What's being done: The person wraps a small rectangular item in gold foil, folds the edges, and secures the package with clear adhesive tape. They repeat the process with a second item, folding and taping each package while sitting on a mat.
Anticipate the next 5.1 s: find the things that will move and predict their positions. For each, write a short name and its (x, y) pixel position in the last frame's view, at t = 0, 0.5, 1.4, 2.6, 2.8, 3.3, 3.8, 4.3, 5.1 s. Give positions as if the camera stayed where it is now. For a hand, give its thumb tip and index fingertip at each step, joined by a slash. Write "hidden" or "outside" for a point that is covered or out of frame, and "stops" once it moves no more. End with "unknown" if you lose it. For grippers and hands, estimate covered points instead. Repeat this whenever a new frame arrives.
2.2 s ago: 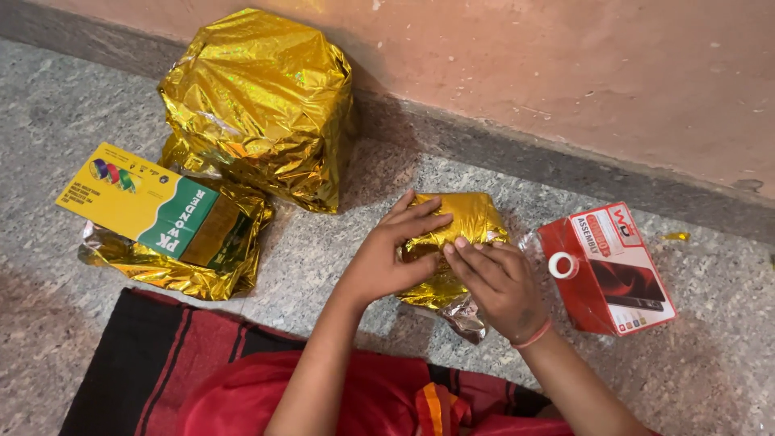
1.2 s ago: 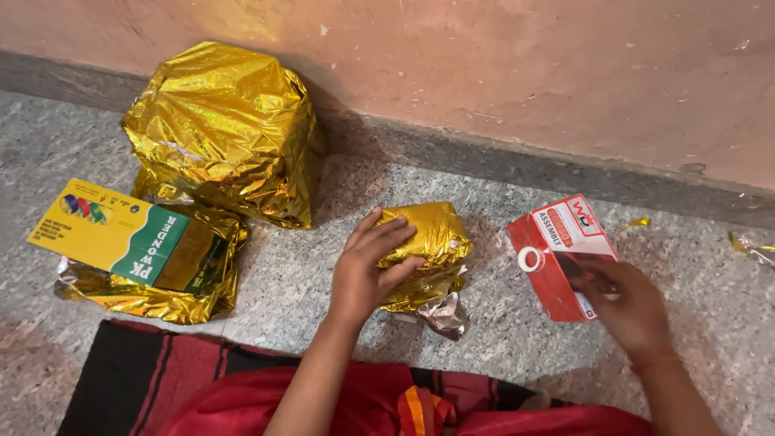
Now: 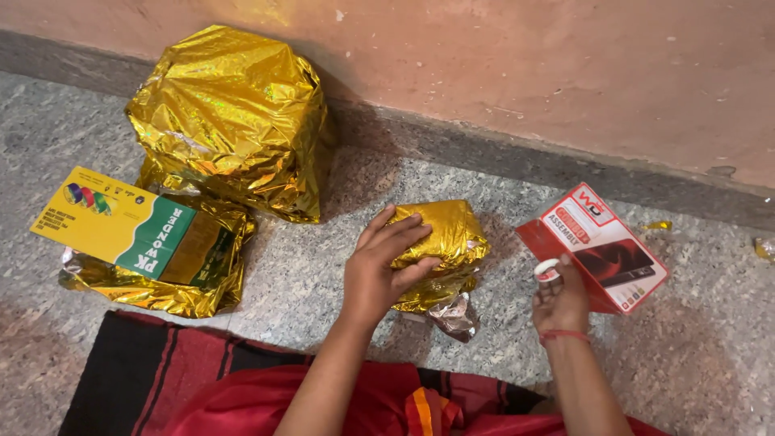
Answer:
small roll of clear tape: (549, 269) (558, 264) (434, 293) (421, 287) (425, 287) (424, 290) (431, 301) (425, 301) (426, 296)
red and white cardboard box: (593, 251) (585, 242) (585, 220) stops
left hand: (439, 265)/(426, 229) (440, 264)/(428, 229) (433, 266)/(420, 223) (412, 251)/(428, 224) (420, 253)/(429, 224) (429, 257)/(428, 228) (447, 315)/(421, 288) (431, 308)/(425, 283) (434, 302)/(428, 283)
right hand: (562, 264)/(563, 258) (577, 252)/(577, 252) (450, 259)/(440, 261) (434, 255)/(434, 261) (438, 253)/(437, 266) (437, 263)/(437, 266) (442, 270)/(441, 276) (515, 289)/(510, 277) (465, 371)/(458, 364)

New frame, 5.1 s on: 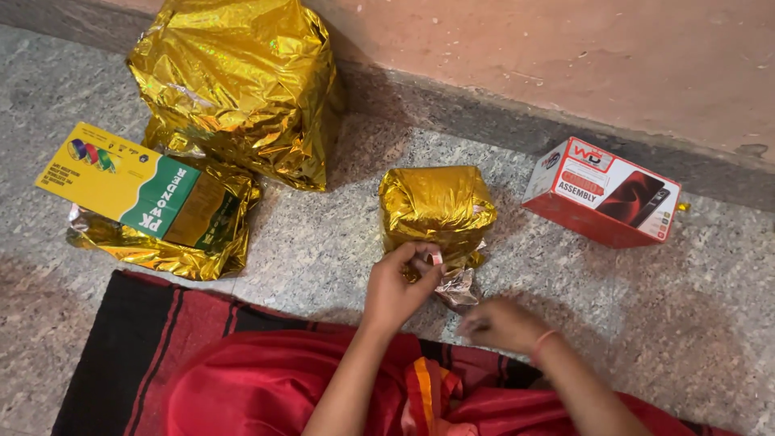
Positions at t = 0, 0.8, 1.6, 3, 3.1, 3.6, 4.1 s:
left hand: (439, 270)/(434, 251) (441, 273)/(435, 253) (442, 274)/(438, 255) (441, 269)/(438, 261) (440, 268)/(437, 262) (446, 272)/(442, 262) (450, 272)/(446, 267)
right hand: (466, 341)/(460, 335) (431, 315)/(421, 290) (428, 311)/(417, 263) (479, 280)/(475, 263) (470, 281)/(468, 260) (456, 276)/(452, 264) (452, 271)/(457, 262)

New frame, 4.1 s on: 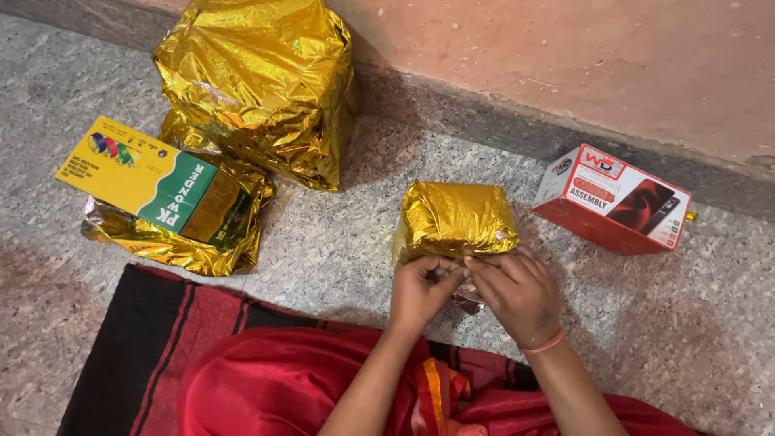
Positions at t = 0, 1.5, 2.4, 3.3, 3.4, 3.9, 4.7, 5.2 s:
small roll of clear tape: (449, 270) (399, 248) (374, 239) (430, 275) (426, 271) (429, 274) (425, 269) (420, 266)
left hand: (464, 274)/(459, 269) (394, 241)/(391, 240) (363, 225)/(365, 226) (442, 270)/(443, 258) (440, 267)/(441, 256) (442, 267)/(428, 245) (438, 260)/(438, 257) (435, 262)/(435, 264)
right hand: (467, 273)/(473, 264) (448, 265)/(468, 206) (516, 278)/(549, 216) (447, 267)/(451, 248) (442, 267)/(446, 248) (446, 256)/(450, 244) (444, 228)/(450, 218) (442, 231)/(448, 220)

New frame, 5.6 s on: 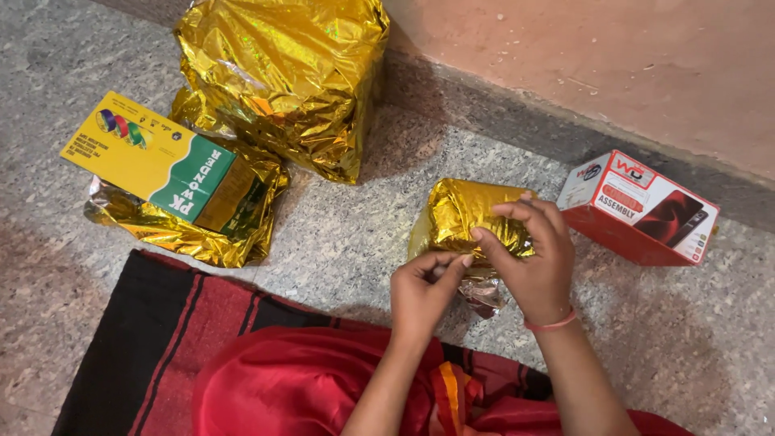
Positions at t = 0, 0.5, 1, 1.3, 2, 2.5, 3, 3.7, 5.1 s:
small gold foil-wrapped package: (472, 224) (482, 223) (482, 223) (482, 223) (482, 223) (482, 208) (457, 171) (455, 194) (469, 190)
small roll of clear tape: (447, 268) (446, 265) (446, 263) (442, 266) (442, 267) (432, 271) (415, 260) (412, 255) (490, 294)
left hand: (465, 259)/(463, 257) (463, 258)/(461, 255) (462, 259)/(462, 250) (456, 264)/(460, 252) (457, 264)/(459, 257) (449, 263)/(448, 259) (429, 250)/(429, 248) (428, 244)/(429, 243) (499, 302)/(505, 280)
right hand: (477, 232)/(498, 211) (497, 203)/(506, 200) (489, 276)/(485, 264) (474, 274)/(471, 264) (475, 265)/(468, 253) (494, 264)/(491, 253) (515, 209)/(493, 180) (471, 154)/(450, 136) (503, 297)/(500, 270)

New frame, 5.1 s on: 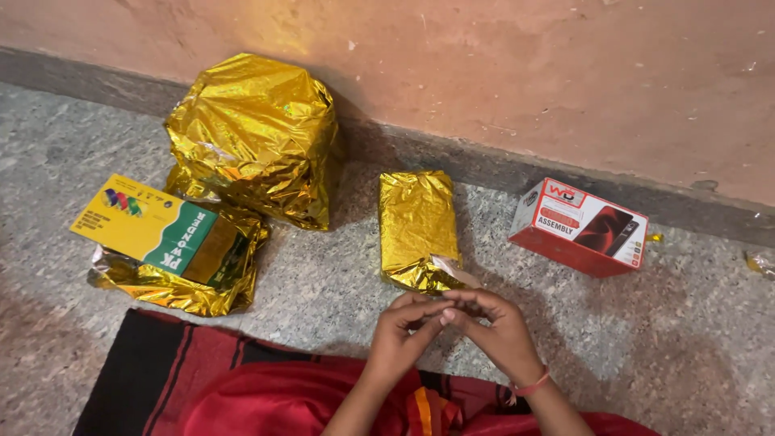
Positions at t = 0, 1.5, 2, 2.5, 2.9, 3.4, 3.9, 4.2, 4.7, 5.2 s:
small gold foil-wrapped package: (419, 230) (419, 230) (419, 230) (417, 236) (428, 250) (455, 262) (447, 291) (438, 300) (439, 296) (443, 308)
small roll of clear tape: (436, 317) (523, 246) (530, 243) stops
left hand: (444, 323)/(447, 302) (528, 260)/(521, 247) (553, 317)/(539, 271) (392, 255)/(368, 257) (432, 294)/(443, 301) (426, 308)/(400, 274) (440, 301)/(387, 227) (419, 276)/(415, 264) (409, 264)/(416, 259) (418, 274)/(414, 263)
right hand: (449, 318)/(446, 295) (542, 231)/(552, 227) (554, 227)/(564, 217) (432, 340)/(444, 317) (449, 290)/(454, 310) (496, 304)/(491, 277) (495, 291)/(489, 272) (472, 300)/(482, 286) (490, 300)/(494, 271) (512, 303)/(511, 260)

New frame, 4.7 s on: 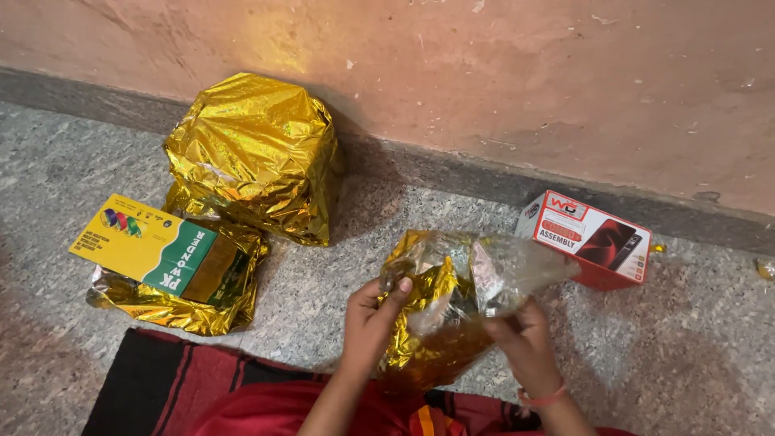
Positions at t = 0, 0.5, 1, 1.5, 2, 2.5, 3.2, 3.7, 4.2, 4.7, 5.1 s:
small gold foil-wrapped package: (438, 315) (443, 328) (470, 343) (470, 337) (469, 333) (476, 313) (475, 293) (484, 288) (464, 283) (470, 294) (484, 269)
left hand: (407, 286)/(415, 279) (417, 296)/(412, 284) (420, 311)/(407, 317) (422, 297)/(425, 285) (438, 284)/(415, 240) (388, 246)/(370, 191) (447, 323)/(434, 304) (464, 394)/(407, 253) (422, 271)/(428, 276) (415, 264)/(421, 263) (440, 316)/(430, 288)
right hand: (490, 321)/(493, 290) (511, 326)/(510, 282) (608, 291)/(576, 270) (493, 328)/(473, 311) (481, 326)/(467, 306) (490, 315)/(483, 289) (490, 312)/(495, 282) (500, 304)/(518, 279) (484, 307)/(503, 276) (479, 313)/(498, 281) (503, 308)/(513, 288)

